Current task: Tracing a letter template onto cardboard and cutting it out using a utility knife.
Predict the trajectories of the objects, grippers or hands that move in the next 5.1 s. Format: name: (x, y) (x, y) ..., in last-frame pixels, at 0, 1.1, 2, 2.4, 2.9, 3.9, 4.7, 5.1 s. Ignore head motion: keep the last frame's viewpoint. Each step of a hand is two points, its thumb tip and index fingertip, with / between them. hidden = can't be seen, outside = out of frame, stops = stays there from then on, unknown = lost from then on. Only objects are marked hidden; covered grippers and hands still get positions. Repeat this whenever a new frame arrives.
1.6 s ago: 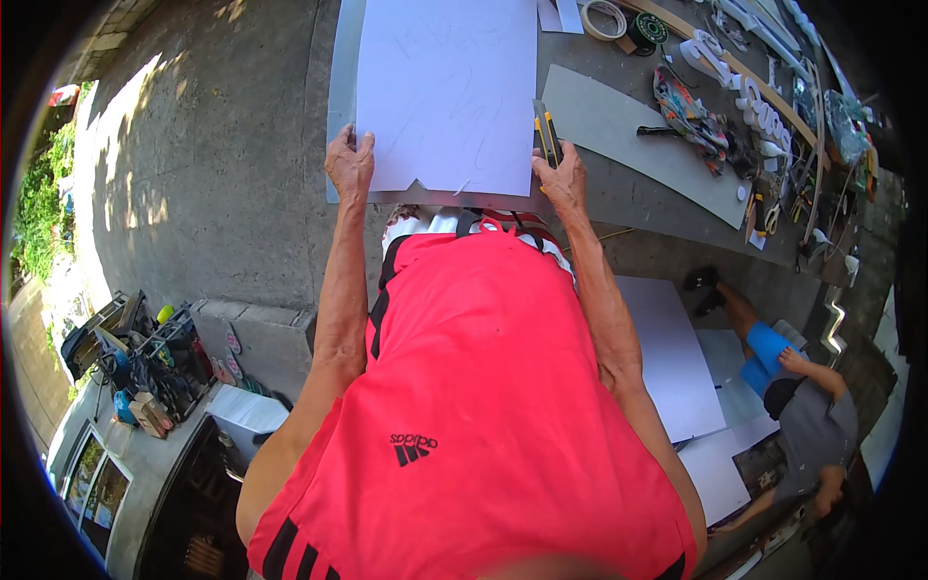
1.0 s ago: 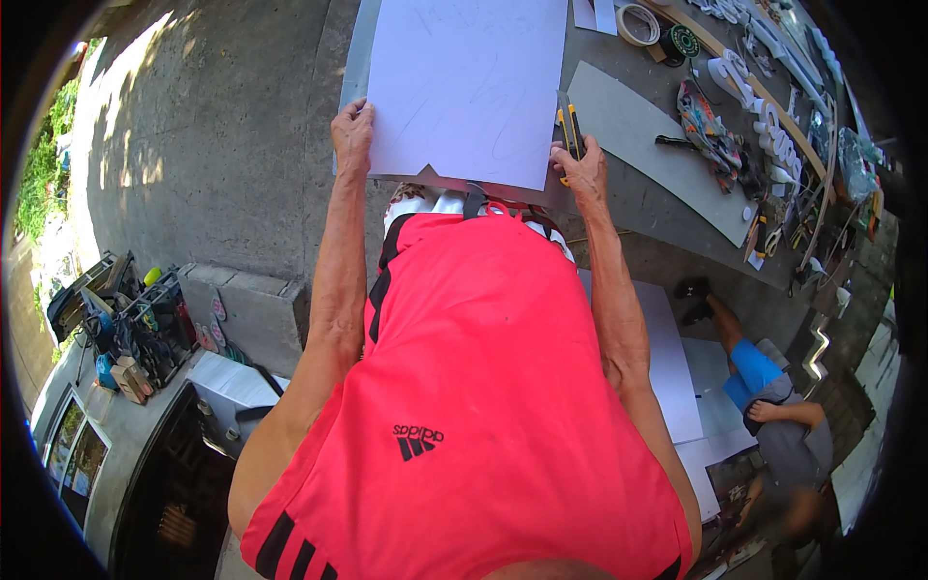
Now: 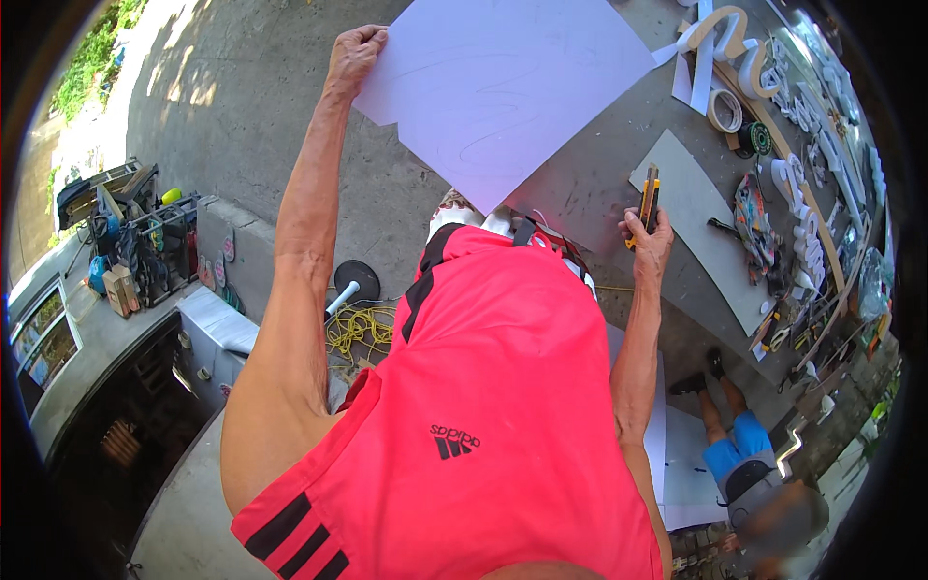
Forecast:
white cardboard sheet with pencil outlines: (496, 75) (551, 125) (535, 124) stops
yellow and black utility knife: (647, 203) (642, 229) (639, 205) (640, 206) (645, 193) (561, 44) stops
left hand: (381, 31)/(387, 31) (581, 83)/(582, 46) (482, 82)/(448, 46) (477, 96)/(442, 60) (530, 80)/(513, 43) (541, 68)/(526, 33) stops
right hand: (628, 212)/(635, 207) (631, 228)/(635, 222) (627, 206)/(632, 201) (629, 209)/(632, 201) (645, 194)/(636, 197) (555, 47)/(569, 54) stops

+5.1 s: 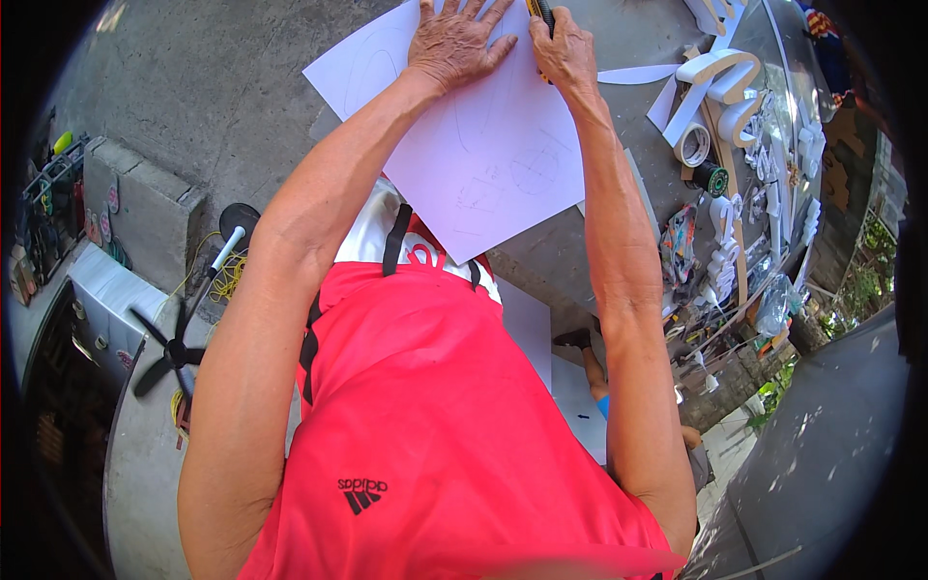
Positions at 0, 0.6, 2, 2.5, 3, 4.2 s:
yellow and black utility knife: (539, 14) (543, 29) (539, 30) (538, 30) (537, 35) (536, 51)
right hand: (533, 20)/(546, 26) (542, 9)/(546, 22) (540, 27)/(552, 28) (539, 38)/(553, 37) (539, 44)/(551, 45) (528, 64)/(542, 68)

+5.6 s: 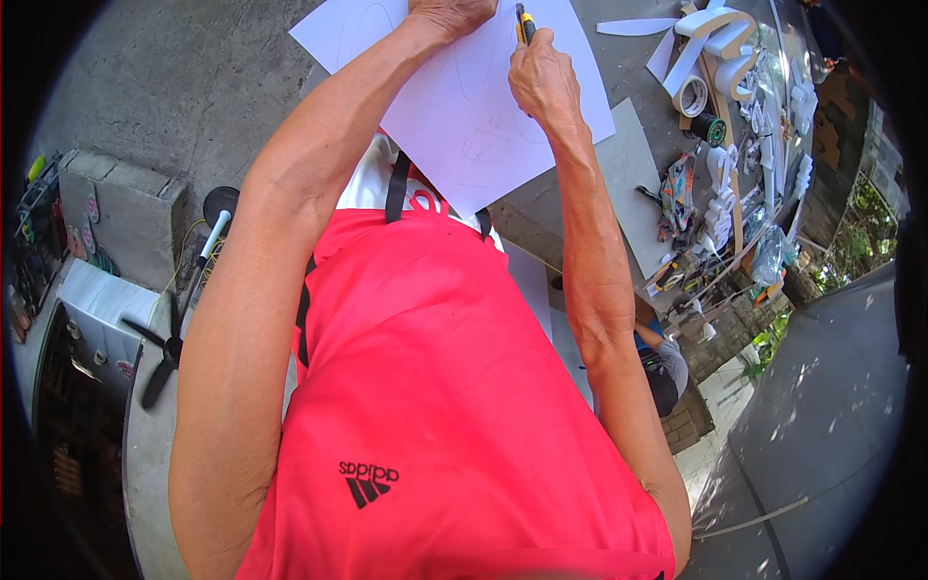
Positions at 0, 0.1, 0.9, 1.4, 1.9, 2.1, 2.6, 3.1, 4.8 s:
white cardboard sheet with pencil outlines: (467, 61) (466, 62) (467, 61) (466, 62) (467, 63) (468, 64) (467, 66) (468, 67) (449, 50)
yellow and black utility knife: (526, 30) (525, 32) (522, 52) (520, 63) (517, 75) (517, 78) (514, 87) (510, 96) (512, 69)
left hand: outside outside outside outside outside outside outside outside (428, 81)/outside
right hand: (520, 42)/(534, 52) (519, 45)/(533, 55) (513, 68)/(530, 77) (512, 79)/(528, 88) (510, 95)/(523, 101) (508, 95)/(524, 102) (503, 105)/(520, 112) (499, 115)/(514, 123) (513, 90)/(529, 94)

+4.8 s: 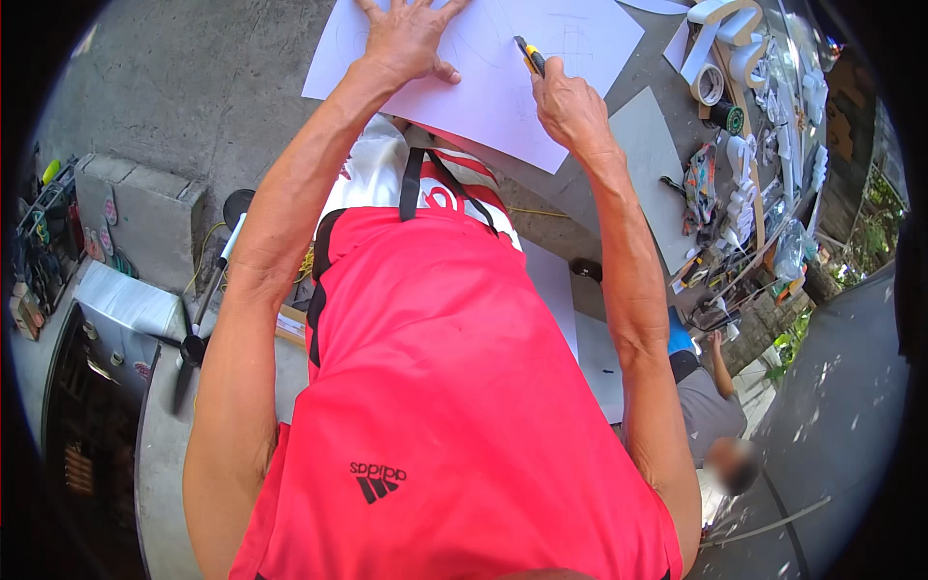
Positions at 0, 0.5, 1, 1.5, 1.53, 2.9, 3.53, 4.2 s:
yellow and black utility knife: (535, 59) (530, 62) (532, 63) (532, 63) (533, 63) (527, 73) stops
left hand: (453, 71)/outside (446, 84)/outside (444, 84)/outside (445, 83)/outside (445, 84)/outside (443, 79)/(477, 1) (440, 84)/(477, 6) (437, 83)/(487, 6)
right hand: (538, 81)/(553, 84) (532, 85)/(545, 89) (533, 83)/(547, 88) (530, 85)/(547, 90) (530, 86)/(546, 91) (522, 93)/(537, 96) (522, 94)/(535, 99) (521, 97)/(533, 103)

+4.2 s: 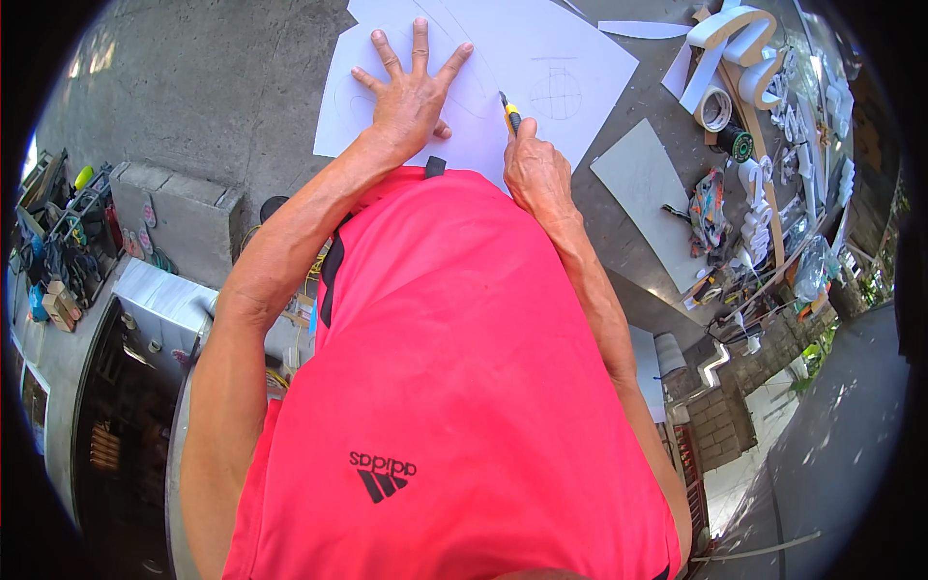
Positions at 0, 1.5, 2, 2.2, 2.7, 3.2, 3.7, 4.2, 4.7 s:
white cardboard sheet with pencil outlines: (467, 78) (464, 73) (457, 43) (460, 43) (478, 59) (480, 62) (481, 64) (481, 61) (476, 56)
yellow and black utility knife: (512, 116) (513, 128) (525, 75) (542, 59) (538, 58) (537, 65) (536, 70) stops
left hand: (437, 126)/(475, 50) (425, 87)/(411, 20) (355, 56)/(339, 54) (370, 80)/(335, 77) (467, 94)/(440, 30) unknown
right hand: (513, 140)/(525, 144) (509, 150)/(524, 154) (536, 93)/(551, 93) (557, 73)/(570, 74) (554, 81)/(567, 80) (553, 89)/(562, 85) (550, 97)/(559, 91) (540, 103)/(555, 99) (556, 94)/(565, 91)

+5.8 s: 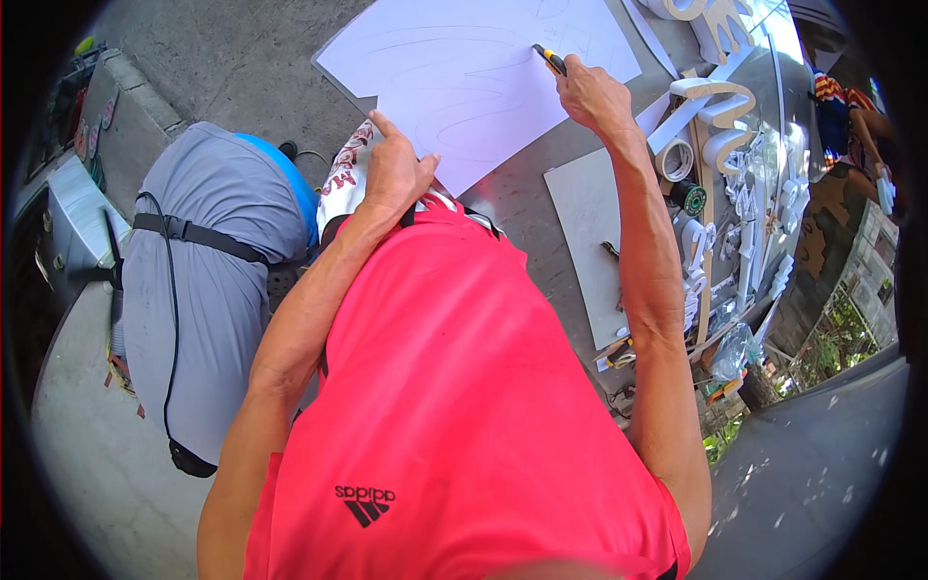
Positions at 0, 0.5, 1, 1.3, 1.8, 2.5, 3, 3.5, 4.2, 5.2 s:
white cardboard sheet with pencil outlines: (471, 67) (481, 78) (483, 79) (482, 77) (479, 73) (476, 68) (473, 61) (471, 73) hidden (454, 47)
yellow and black utility knife: (554, 61) (553, 61) (548, 64) (547, 65) (544, 70) (543, 69) (533, 42) (526, 47) (524, 53) (510, 26)
left hand: (428, 151)/(373, 108) (478, 101)/(515, 27) (475, 100)/(515, 26) unknown
right hand: (560, 75)/(573, 77) (563, 77)/(573, 81) (554, 83)/(566, 88) (553, 85)/(565, 90) (548, 93)/(558, 95) (548, 90)/(557, 94) (542, 56)/(554, 58) (536, 65)/(546, 69) (528, 75)/(538, 79) (518, 40)/(529, 44)

